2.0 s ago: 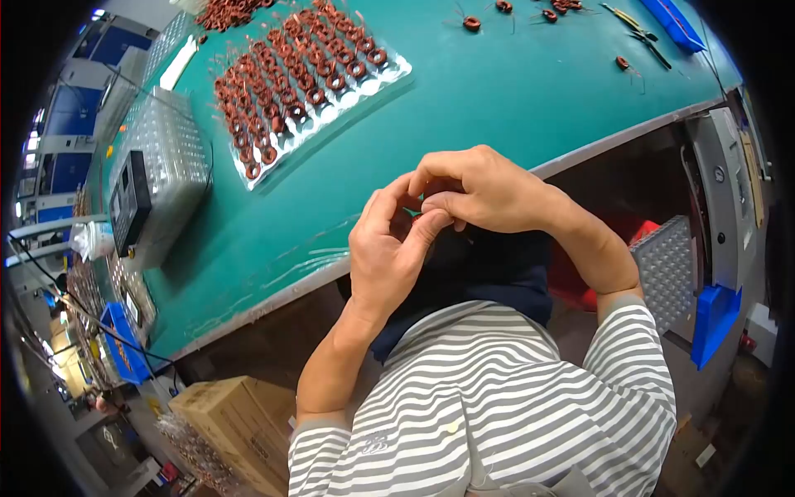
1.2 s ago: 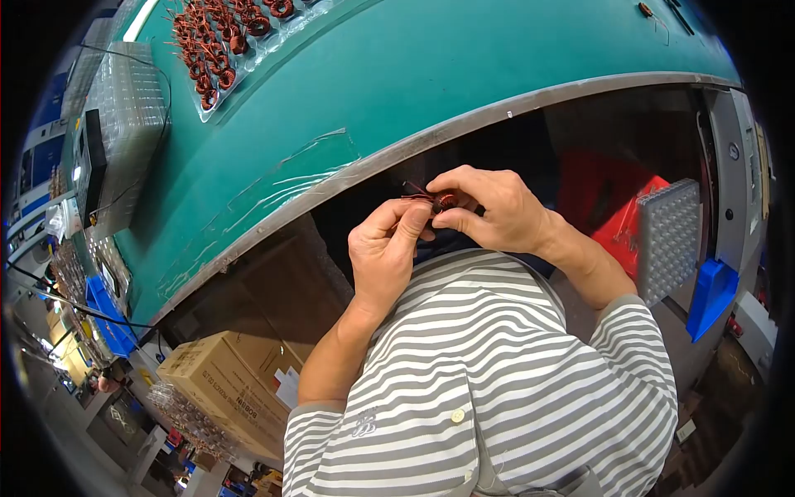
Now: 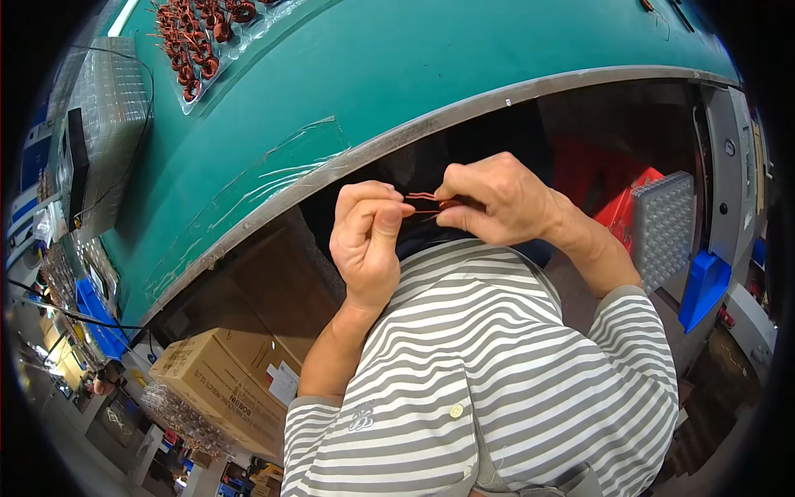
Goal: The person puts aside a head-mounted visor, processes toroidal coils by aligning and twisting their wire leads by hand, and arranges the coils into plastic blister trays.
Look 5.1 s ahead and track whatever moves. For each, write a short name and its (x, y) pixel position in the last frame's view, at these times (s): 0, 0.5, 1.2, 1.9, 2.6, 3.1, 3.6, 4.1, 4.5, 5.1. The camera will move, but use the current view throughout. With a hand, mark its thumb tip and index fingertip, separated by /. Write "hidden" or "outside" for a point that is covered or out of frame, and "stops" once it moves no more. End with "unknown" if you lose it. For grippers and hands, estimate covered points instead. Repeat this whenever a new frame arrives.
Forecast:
copper-wound toroidal coil: (450, 205) (467, 213) (437, 217) (438, 223) (469, 241) (440, 209) (443, 230) (442, 240) (370, 154) (228, 29)
left hand: (404, 206)/(410, 208) (452, 234)/(445, 200) (433, 222)/(434, 215) (434, 218)/(432, 214) (476, 246)/(469, 212) (451, 223)/(459, 199) (463, 253)/(448, 223) (459, 247)/(454, 245) (352, 157)/(371, 137) (177, 80)/(161, 64)
right hand: (447, 224)/(454, 203) (480, 187)/(463, 213) (451, 202)/(435, 197) (458, 243)/(460, 223) (460, 250)/(471, 224) (474, 207)/(461, 165) (446, 208)/(453, 196) (452, 210)/(465, 205) (351, 140)/(346, 133) (194, 33)/(209, 28)

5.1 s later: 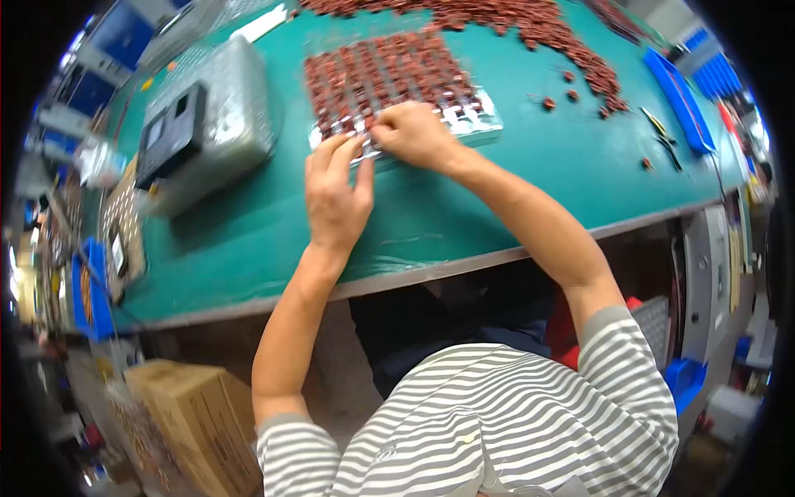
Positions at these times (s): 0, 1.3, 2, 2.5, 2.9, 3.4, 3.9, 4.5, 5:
copper-wound toroidal coil: (370, 128) (372, 146) stops
copper-wound toroidal coil: (571, 94) (538, 239) (502, 309) (515, 312) (524, 312) (525, 308) (519, 323) (501, 325) (500, 322)
left hand: (369, 161)/(364, 141) (495, 270)/(493, 238) (473, 305)/(488, 318) (495, 306)/(494, 312) (496, 308)/(497, 311) (517, 316)/(514, 297) (510, 319)/(505, 319) (501, 336)/(501, 319) (495, 325)/(496, 320)
right hand: (374, 127)/(378, 128) (558, 233)/(536, 221) (503, 319)/(504, 303) (515, 323)/(515, 308) (525, 323)/(524, 310) (524, 321)/(526, 302) (522, 325)/(525, 313) (508, 311)/(506, 311) (500, 331)/(502, 314)

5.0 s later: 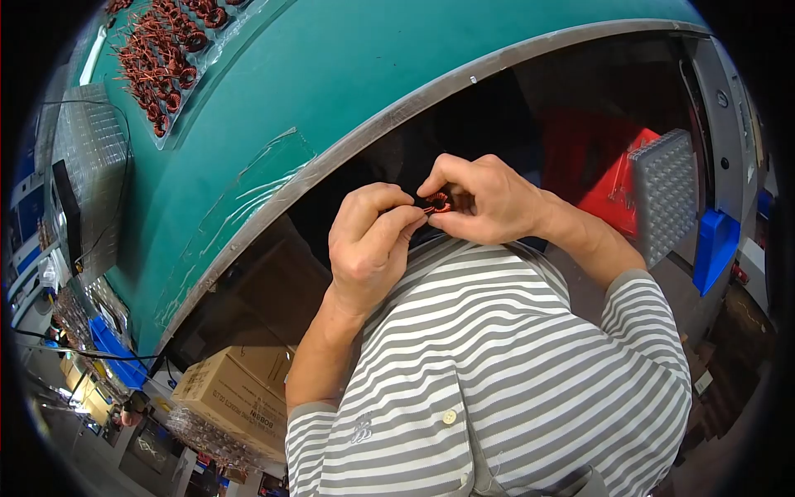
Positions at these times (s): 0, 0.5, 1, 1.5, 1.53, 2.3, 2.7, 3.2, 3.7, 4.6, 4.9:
copper-wound toroidal coil: (439, 201) (485, 208) (451, 231) (426, 232) (426, 234) (427, 215) (403, 177) (257, 91) (201, 48) stops
left hand: (423, 215)/(415, 210) (433, 225)/(407, 211) (464, 243)/(463, 200) (442, 247)/(442, 222) (443, 249)/(443, 225) (439, 247)/(444, 249) (420, 191)/(453, 204) (225, 101)/(228, 89) (137, 138)/(121, 126) (166, 112)/(161, 100) (215, 113)/(182, 70)
right hand: (438, 219)/(431, 193) (469, 222)/(471, 197) (450, 244)/(453, 221) (429, 204)/(411, 190) (425, 205)/(408, 195) (430, 197)/(419, 185) (432, 135)/(403, 96) (177, 73)/(202, 79) (169, 12)/outside unknown

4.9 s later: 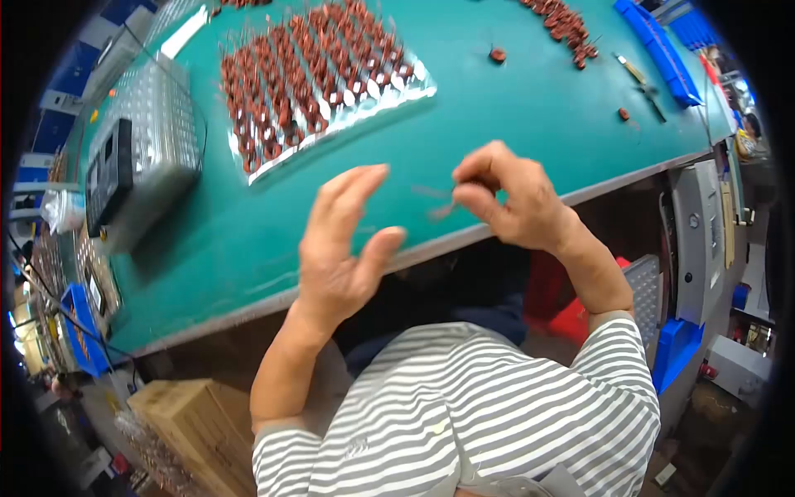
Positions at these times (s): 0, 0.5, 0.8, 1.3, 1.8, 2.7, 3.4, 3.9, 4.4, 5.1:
copper-wound toroidal coil: (472, 190) (452, 284) (465, 282) (465, 300) (449, 308) (443, 294) (443, 315) (463, 335) (438, 327) (428, 296)
left hand: (391, 222)/(380, 179) (429, 279)/(425, 279) (449, 320)/(432, 281) (435, 305)/(430, 300) (441, 302)/(440, 298) (431, 310)/(423, 284) (437, 320)/(443, 314) (468, 358)/(454, 324) (450, 339)/(450, 315) (449, 306)/(454, 303)
right hand: (461, 183)/(465, 161) (459, 294)/(457, 277) (472, 276)/(470, 269) (474, 314)/(475, 295) (457, 319)/(458, 305) (449, 295)/(447, 283) (444, 328)/(446, 313) (458, 349)/(467, 325) (455, 308)/(440, 297) (443, 281)/(447, 273)

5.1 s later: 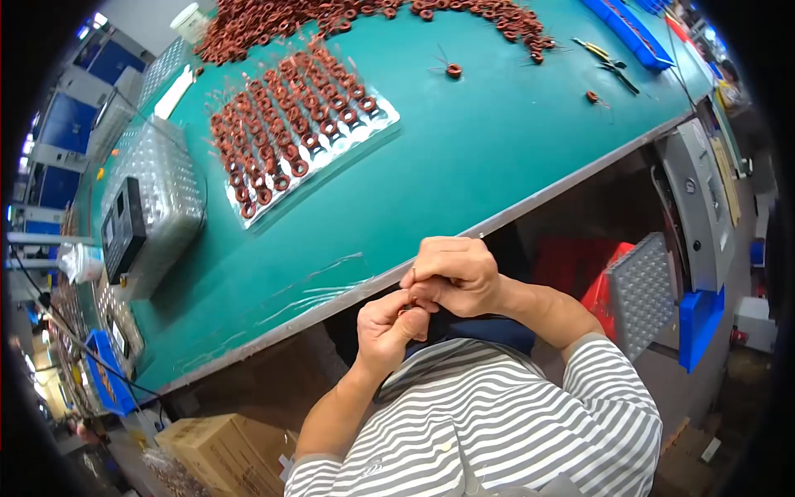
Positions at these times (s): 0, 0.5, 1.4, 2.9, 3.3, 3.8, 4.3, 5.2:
copper-wound toroidal coil: (409, 306) (328, 197) hidden (321, 155) stops
copper-wound toroidal coil: (537, 57) (532, 74) (524, 105) (468, 308) (476, 311) (464, 311) (490, 310) (496, 300)
left hand: (422, 311)/(431, 308) (344, 190)/(336, 178) (363, 160)/(348, 143) (433, 316)/(432, 315) (447, 336)/(435, 315) (445, 318)/(440, 314) (450, 319)/(447, 315) (458, 306)/(461, 301)
right hand: (409, 288)/(411, 280) (520, 68)/(523, 46) (513, 94)/(502, 99) (458, 317)/(461, 303) (469, 294)/(452, 312) (458, 313)/(443, 297) (461, 322)/(460, 307) (473, 313)/(473, 298)

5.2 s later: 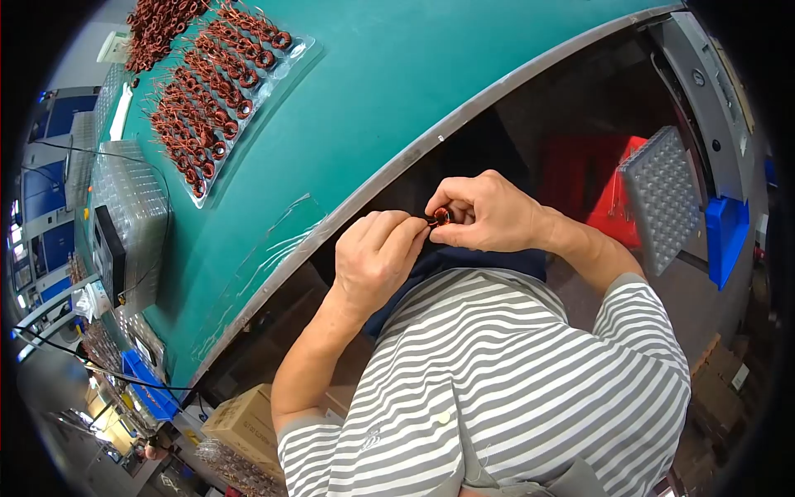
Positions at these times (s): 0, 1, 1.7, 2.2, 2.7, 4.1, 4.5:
copper-wound toroidal coil: (440, 216) (450, 218) (459, 224) (456, 220) (416, 253) (345, 219) (249, 74)
left hand: (420, 229)/(418, 222) (421, 225)/(426, 217) (435, 235)/(433, 224) (432, 226)/(419, 218) (423, 254)/(423, 219) (363, 210)/(370, 190) (331, 208)/(321, 182)
right hand: (439, 235)/(438, 215) (453, 235)/(450, 218) (460, 241)/(456, 222) (457, 242)/(451, 215) (422, 262)/(417, 244) (357, 214)/(355, 204) (240, 65)/(252, 62)

